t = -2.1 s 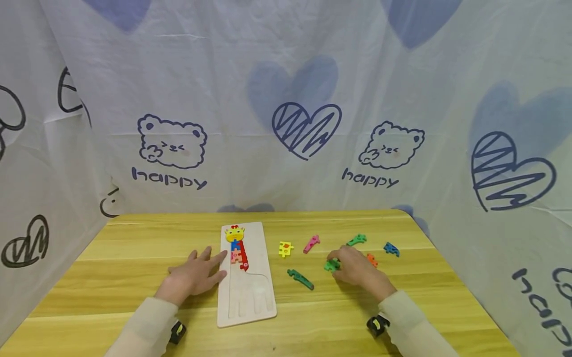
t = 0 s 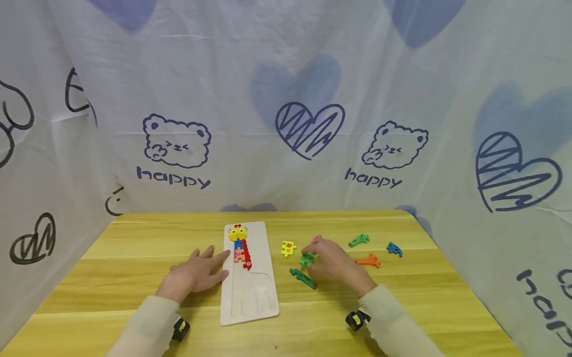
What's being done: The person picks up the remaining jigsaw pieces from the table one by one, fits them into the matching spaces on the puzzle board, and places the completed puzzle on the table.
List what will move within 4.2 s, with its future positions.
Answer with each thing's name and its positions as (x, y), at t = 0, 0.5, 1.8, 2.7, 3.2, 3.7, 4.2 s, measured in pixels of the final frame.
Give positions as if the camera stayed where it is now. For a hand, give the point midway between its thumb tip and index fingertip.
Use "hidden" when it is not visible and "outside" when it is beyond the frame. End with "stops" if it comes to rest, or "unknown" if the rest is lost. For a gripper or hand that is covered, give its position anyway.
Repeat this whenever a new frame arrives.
light green square puzzle piece: (307, 260) (294, 263) (263, 261) (249, 264) (243, 265) stops
right hand: (302, 256) (289, 259) (260, 258) (247, 260) (243, 262) stops

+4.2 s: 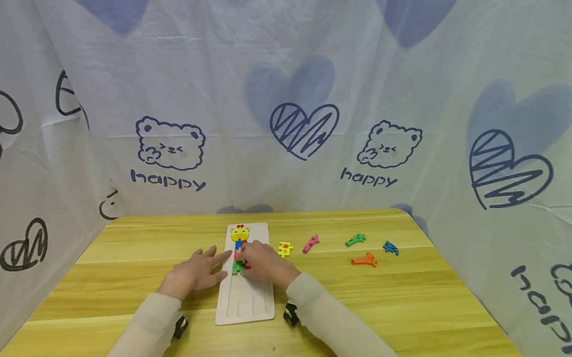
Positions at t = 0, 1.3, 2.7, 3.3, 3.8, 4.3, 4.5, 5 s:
yellow puzzle piece with red spot: (285, 249) (285, 249) (286, 250) (288, 248) (288, 246) (283, 243) (280, 242) (269, 249)
right hand: (239, 264) (250, 255) (286, 248) (284, 246) (286, 245) (282, 244) (278, 244) (269, 248)

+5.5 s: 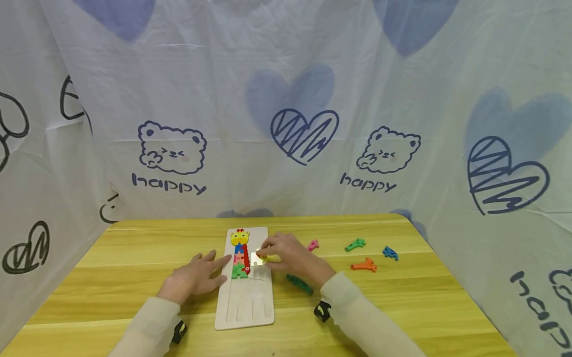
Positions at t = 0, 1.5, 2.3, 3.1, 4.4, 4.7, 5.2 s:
yellow puzzle piece with red spot: (261, 258) (241, 279) stops
right hand: (260, 256) (242, 277) (242, 279) (243, 279) (250, 267) (272, 259) (312, 245)

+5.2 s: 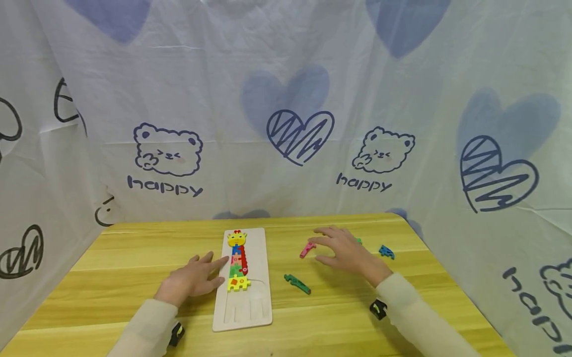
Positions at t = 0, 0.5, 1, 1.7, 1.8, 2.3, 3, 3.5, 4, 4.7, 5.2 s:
dark blue puzzle piece: (387, 252) (387, 252) (387, 252) (387, 253) (387, 253) (382, 246) (361, 237) (343, 238) (327, 244) (313, 248) (304, 251)
right hand: (309, 245) (344, 240) (366, 242) (374, 250) (373, 250) (370, 245) (350, 239) (333, 241) (318, 242) (304, 246) (295, 248)

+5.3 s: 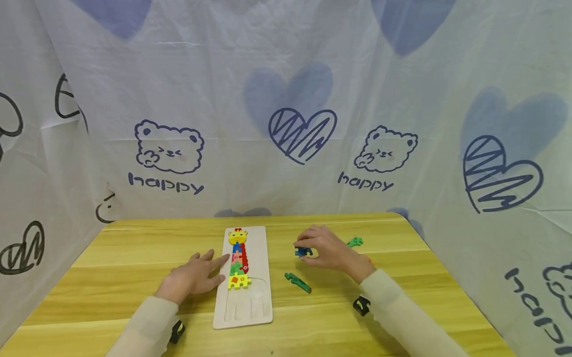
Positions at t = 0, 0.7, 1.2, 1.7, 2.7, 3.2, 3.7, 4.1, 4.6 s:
dark blue puzzle piece: (303, 252) (290, 260) (281, 265) (272, 270) (258, 279) stops
right hand: (294, 248) (282, 259) (274, 263) (266, 268) (251, 277) stops

